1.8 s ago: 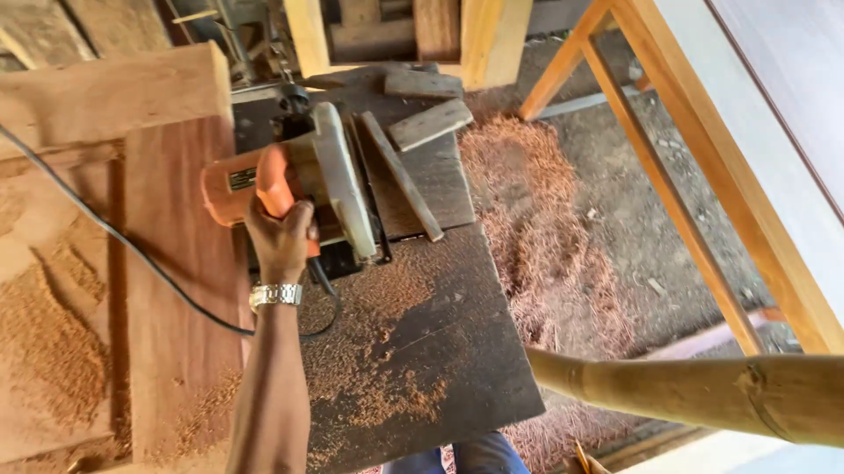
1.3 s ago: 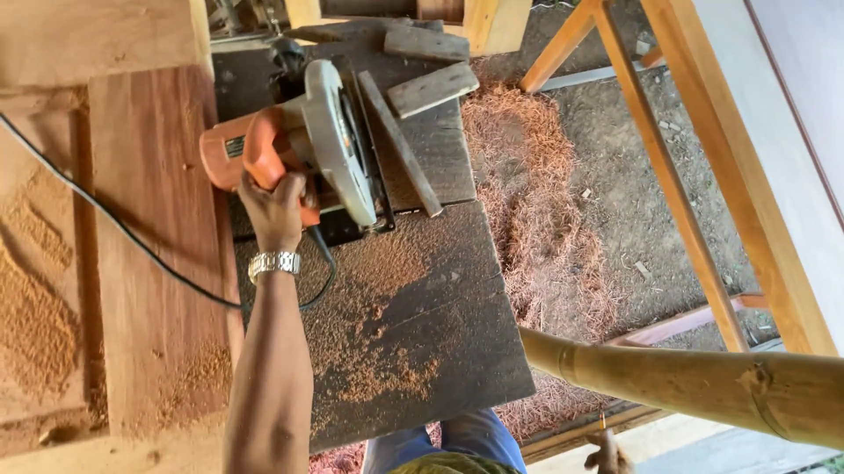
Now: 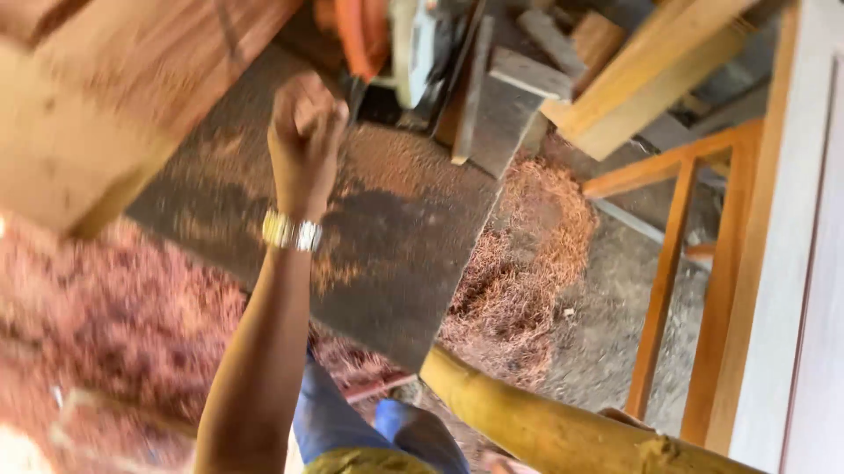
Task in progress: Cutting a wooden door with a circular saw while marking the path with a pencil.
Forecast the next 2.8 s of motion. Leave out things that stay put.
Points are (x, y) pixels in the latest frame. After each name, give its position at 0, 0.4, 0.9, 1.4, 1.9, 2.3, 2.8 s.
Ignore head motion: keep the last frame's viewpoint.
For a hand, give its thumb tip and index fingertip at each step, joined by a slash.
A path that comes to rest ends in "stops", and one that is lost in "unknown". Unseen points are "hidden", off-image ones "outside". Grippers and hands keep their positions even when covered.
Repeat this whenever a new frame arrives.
yellow pencil: hidden hidden hidden (729, 470) (703, 373) (633, 253) (584, 169)
left hand: (339, 106)/(326, 97) (374, 464)/(372, 444) outside outside outside (722, 263)/(698, 256) outside
right hand: (717, 385)/(697, 372) (694, 431)/(674, 408) (678, 420)/(653, 411) (752, 473)/(702, 456) (705, 369)/(694, 360) (611, 251)/(609, 251) (637, 184)/(635, 187)

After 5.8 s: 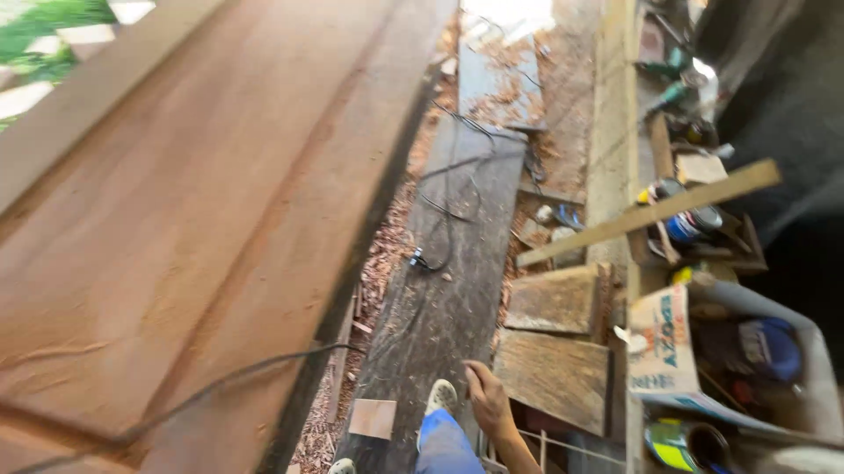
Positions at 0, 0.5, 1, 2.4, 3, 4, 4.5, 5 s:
orange and silver circular saw: hidden hidden (469, 210) (515, 38) outside (558, 39) (545, 91) (541, 108)
yellow pencil: hidden (595, 329) (612, 313) (688, 110) outside hidden hidden hidden
right hand: (472, 376)/(466, 374) (611, 349)/(611, 350) (603, 349)/(598, 340) (678, 125)/(680, 128) outside (556, 24)/(557, 30) (539, 86)/(542, 90) (532, 105)/(539, 108)

